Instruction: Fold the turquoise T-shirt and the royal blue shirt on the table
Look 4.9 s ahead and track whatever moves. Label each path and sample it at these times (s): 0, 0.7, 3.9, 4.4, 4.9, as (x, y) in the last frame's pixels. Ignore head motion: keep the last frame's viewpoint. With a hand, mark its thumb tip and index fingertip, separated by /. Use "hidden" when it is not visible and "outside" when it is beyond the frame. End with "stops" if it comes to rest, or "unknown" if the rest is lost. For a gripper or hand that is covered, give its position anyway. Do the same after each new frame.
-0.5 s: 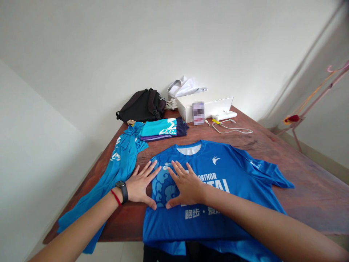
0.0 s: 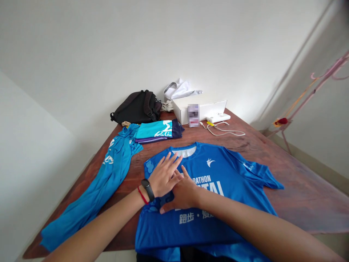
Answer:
left hand: (181, 177)/(182, 157) (175, 171)/(177, 161) unknown

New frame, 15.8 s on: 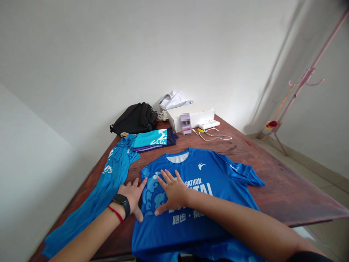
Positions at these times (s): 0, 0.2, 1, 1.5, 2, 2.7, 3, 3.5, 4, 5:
left hand: (138, 224)/(146, 178) (137, 224)/(146, 178) (136, 224)/(147, 177) (137, 223)/(147, 177) (138, 222)/(142, 176) (139, 223)/(142, 176) (144, 211)/(142, 172) (148, 203)/(150, 172) (152, 192)/(153, 169) (163, 190)/(160, 170)

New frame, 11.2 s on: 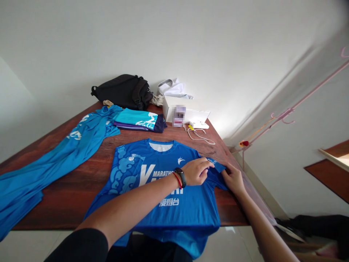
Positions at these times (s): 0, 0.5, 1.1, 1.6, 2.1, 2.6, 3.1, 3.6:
left hand: (208, 172)/(215, 169) (211, 150)/(210, 168) (195, 155)/(197, 158) (189, 152)/(190, 154) (187, 158)/(187, 151) (189, 156)/(190, 151) (207, 182)/(204, 162) (206, 181)/(202, 159)
right hand: (220, 167)/(216, 166) (209, 157)/(211, 165) (201, 171)/(204, 177) (201, 205)/(200, 191) (201, 203)/(203, 187) (209, 200)/(206, 193) (211, 189)/(207, 184) (214, 193)/(207, 192)

